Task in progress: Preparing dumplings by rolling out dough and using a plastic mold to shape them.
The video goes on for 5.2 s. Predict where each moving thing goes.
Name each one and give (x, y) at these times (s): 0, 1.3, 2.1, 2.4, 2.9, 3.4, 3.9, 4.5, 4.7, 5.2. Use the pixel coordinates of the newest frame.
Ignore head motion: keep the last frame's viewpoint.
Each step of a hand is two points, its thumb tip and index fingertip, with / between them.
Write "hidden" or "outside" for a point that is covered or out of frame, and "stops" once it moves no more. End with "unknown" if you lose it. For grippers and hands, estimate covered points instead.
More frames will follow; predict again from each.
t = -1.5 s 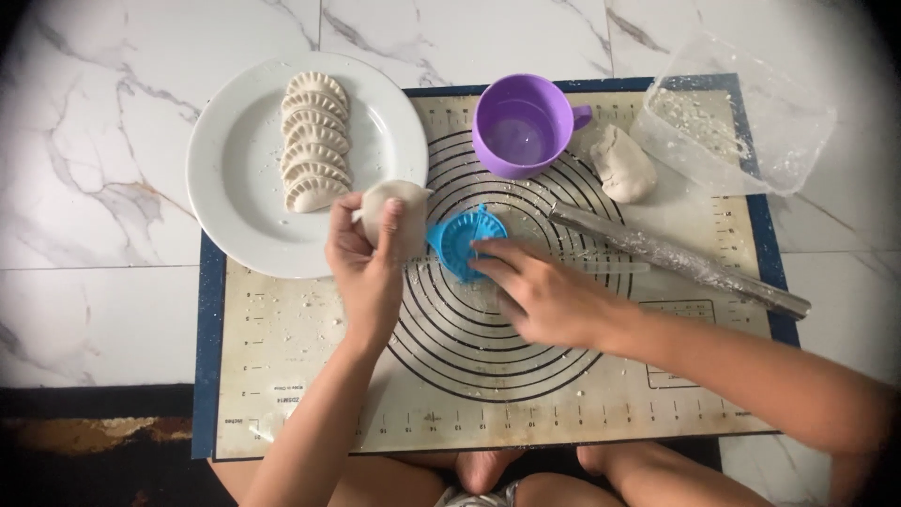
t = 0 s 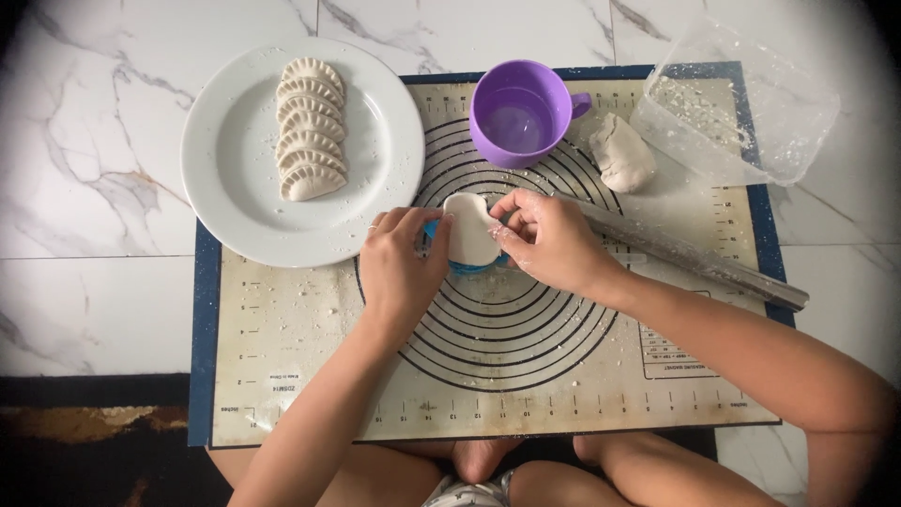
blue plastic dumpling mold: (465, 248) (466, 236) (476, 216) (462, 207) (464, 221) (467, 225) (505, 255) (522, 269) (522, 274) (488, 243)
dough wrapper shaped into a dumpling: (470, 230) (469, 238) (487, 227) (472, 215) (470, 206) (475, 221) (510, 254) (528, 262) (528, 267) (491, 230)
left hand: (444, 218)/(437, 213) (445, 239)/(430, 236) (464, 222)/(459, 223) (428, 208)/(449, 209) (425, 214)/(462, 197) (476, 251)/(466, 228) (499, 264)/(497, 253) (525, 290)/(499, 274) (529, 297)/(505, 277) (491, 256)/(489, 249)
right hand: (501, 233)/(492, 222) (477, 239)/(487, 204) (501, 196)/(493, 185) (499, 218)/(490, 156) (482, 245)/(480, 218) (474, 246)/(499, 169) (561, 216)/(511, 224) (569, 209)/(514, 246) (555, 214)/(515, 253) (552, 201)/(504, 223)

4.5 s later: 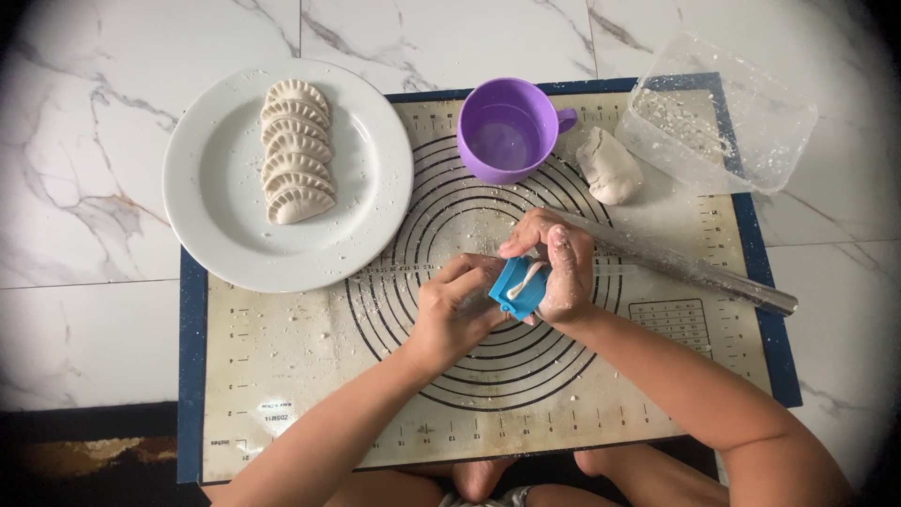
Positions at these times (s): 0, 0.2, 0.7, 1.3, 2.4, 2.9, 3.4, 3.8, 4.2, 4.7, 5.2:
blue plastic dumpling mold: (520, 286) (520, 291) (484, 261) (457, 259) (431, 243) (426, 252) (459, 224) stops
dough wrapper shaped into a dumpling: (525, 279) (525, 284) (487, 248) (461, 255) hidden hidden hidden hidden hidden (450, 230) (449, 226)
left hand: (523, 306)/(496, 291) (528, 313)/(503, 294) (488, 274)/(486, 267) (435, 251)/(467, 242) (400, 264)/(434, 206) (430, 272)/(433, 196) (460, 236)/(464, 225) (456, 237)/(463, 230) (455, 237)/(459, 239) stops
right hand: (565, 227)/(511, 263) (552, 232)/(512, 269) (548, 219)/(500, 240) (464, 277)/(446, 240) (450, 285)/(443, 250) (467, 269)/(461, 229) (492, 240)/(488, 234) (490, 239)/(486, 235) stops

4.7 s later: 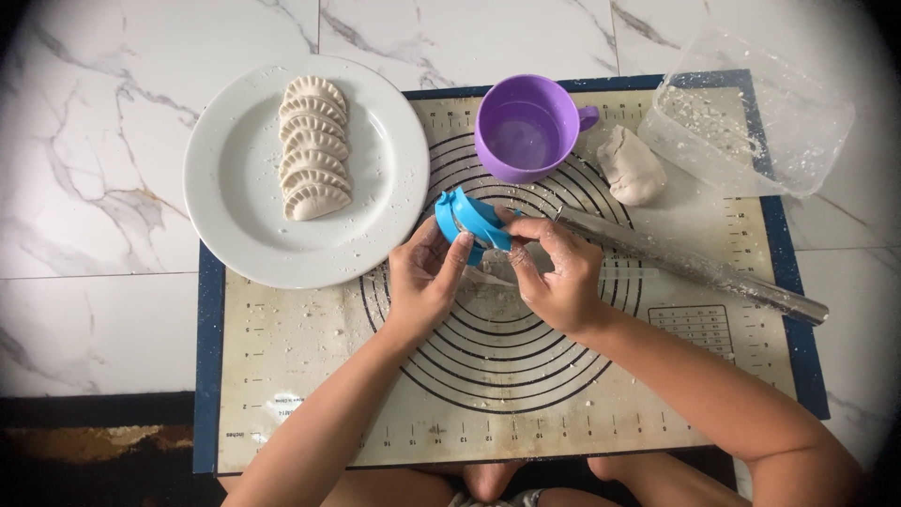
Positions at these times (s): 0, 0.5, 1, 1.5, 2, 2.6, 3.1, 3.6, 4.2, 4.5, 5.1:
blue plastic dumpling mold: (470, 224) (472, 222) (469, 222) (471, 221) (473, 223) (478, 223) (477, 227) (480, 225) (482, 234) (486, 240) (490, 238)
dough wrapper shaped into a dumpling: (467, 230) (466, 226) (463, 227) (464, 228) (462, 228) (465, 228) (473, 237) (482, 246) (482, 258) stops
left hand: (473, 235)/(477, 239) (476, 232)/(477, 242) (494, 247)/(476, 229) (489, 245)/(463, 201) (473, 237)/(442, 185) (469, 234)/(438, 189) (463, 224)/(468, 207) (475, 234)/(453, 185) (474, 230)/(456, 205) (469, 233)/(456, 214) (475, 243)/(462, 201)
right hand: (505, 239)/(503, 233) (502, 239)/(506, 230) (498, 239)/(499, 232) (495, 237)/(499, 230) (500, 236)/(505, 228) (499, 236)/(506, 227) (496, 236)/(502, 227) (509, 229)/(509, 220) (513, 222)/(512, 219) (519, 219)/(514, 222) (530, 211)/(521, 217)

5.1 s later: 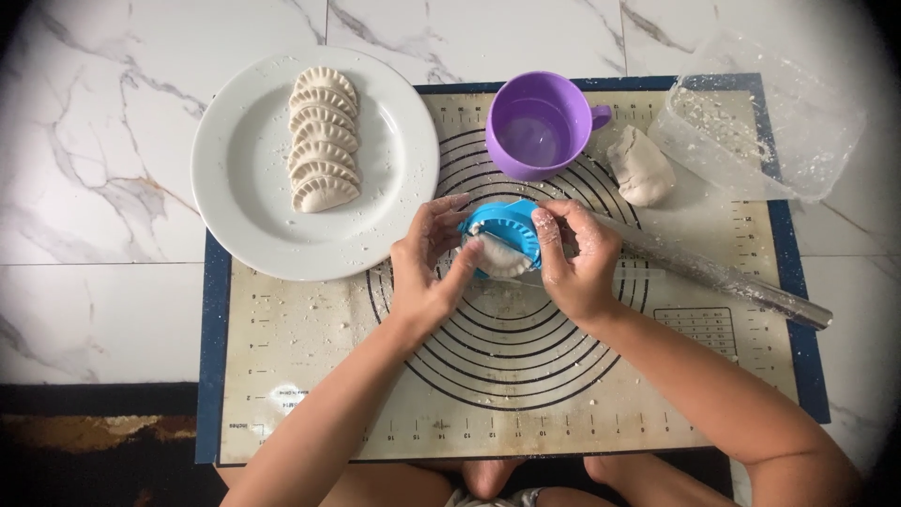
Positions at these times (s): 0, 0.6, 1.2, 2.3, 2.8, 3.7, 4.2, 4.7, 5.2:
blue plastic dumpling mold: (500, 235) (501, 238) (509, 236) (513, 239) (516, 240) (510, 238) (512, 241) (518, 241) (531, 230)
dough wrapper shaped into a dumpling: (498, 256) (500, 260) (509, 255) (514, 261) (518, 262) (514, 258) (515, 262) (520, 262) (524, 250)
left hand: (485, 240)/(472, 198) (482, 239)/(481, 205) (487, 243)/(475, 185) (493, 240)/(471, 190) (492, 244)/(472, 186) (493, 240)/(492, 218) (500, 247)/(490, 214) (500, 250)/(494, 211) (493, 248)/(498, 222)
right hand: (540, 209)/(531, 215) (541, 216)/(530, 220) (557, 209)/(544, 214) (554, 212)/(544, 221) (557, 211)/(550, 220) (550, 220)/(542, 218) (555, 228)/(548, 222) (563, 222)/(555, 219) (590, 212)/(577, 212)

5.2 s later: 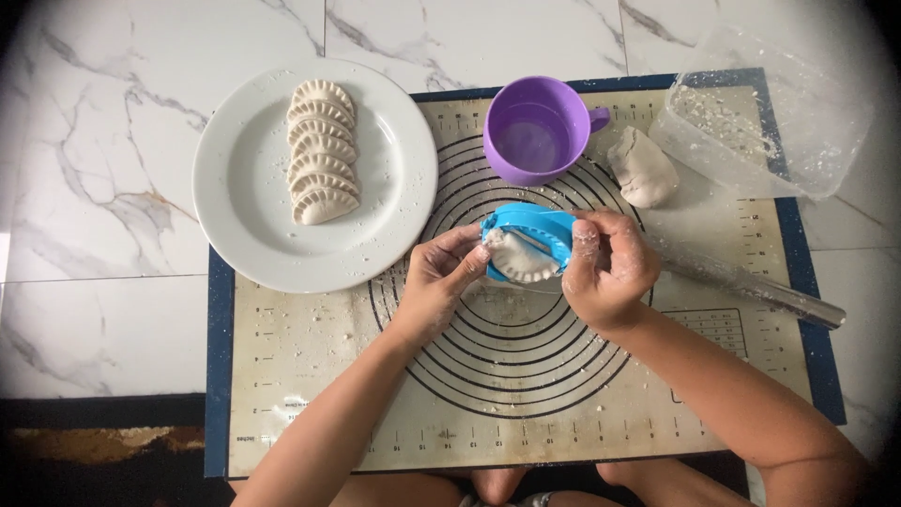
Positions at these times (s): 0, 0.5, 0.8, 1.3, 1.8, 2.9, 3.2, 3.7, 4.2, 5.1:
blue plastic dumpling mold: (527, 237) (522, 240) (518, 231) (487, 214) (493, 220) (468, 218) (467, 217) (461, 214) (458, 210) (452, 218)
dough wrapper shaped into a dumpling: (520, 258) (515, 258) (514, 250) (497, 236) (503, 249) (495, 278) (477, 292) (477, 292) (477, 292) (490, 317)
left hand: (490, 255)/(494, 229) (494, 249)/(496, 232) (487, 247)/(491, 237) (463, 240)/(467, 243) (481, 250)/(482, 259) (427, 224)/(439, 230) (424, 221)/(435, 226) (419, 220)/(429, 227) (420, 223)/(427, 233) (447, 229)/(423, 181)
right hand: (585, 218)/(572, 218) (576, 222)/(565, 218) (577, 194)/(559, 195) (506, 250)/(506, 203) (483, 273)/(501, 233) (503, 258)/(500, 242) (497, 245)/(499, 227) (495, 242)/(503, 224) (499, 238)/(503, 237) (503, 329)/(486, 298)

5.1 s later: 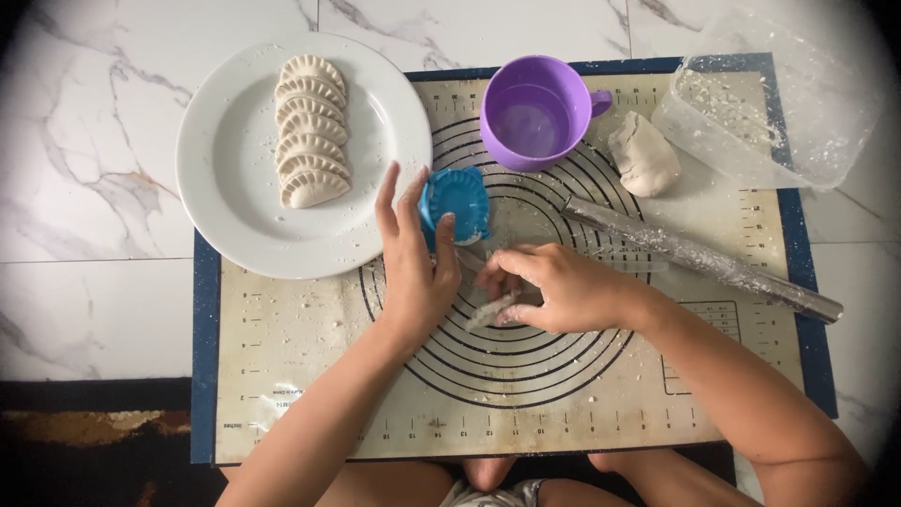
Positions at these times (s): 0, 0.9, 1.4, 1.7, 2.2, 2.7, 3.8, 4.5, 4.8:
dough wrapper shaped into a dumpling: (491, 308) (484, 244) (480, 231) (478, 238) (485, 246) (483, 245) (427, 216) (317, 206) (318, 210)
left hand: (449, 217)/(424, 166) (498, 252)/(494, 246) (469, 223)/(481, 221) (495, 240)/(493, 223) (502, 251)/(499, 246) (497, 248)/(496, 242) (434, 204)/(442, 205) (307, 192)/(312, 186) (295, 186)/(276, 156)
right hand: (504, 321)/(487, 288) (502, 245)/(502, 233) (504, 252)/(499, 222) (505, 240)/(506, 215) (510, 243)/(505, 228) (512, 237)/(509, 227) (526, 216)/(516, 213) (513, 222)/(508, 216) (513, 221)/(508, 215)

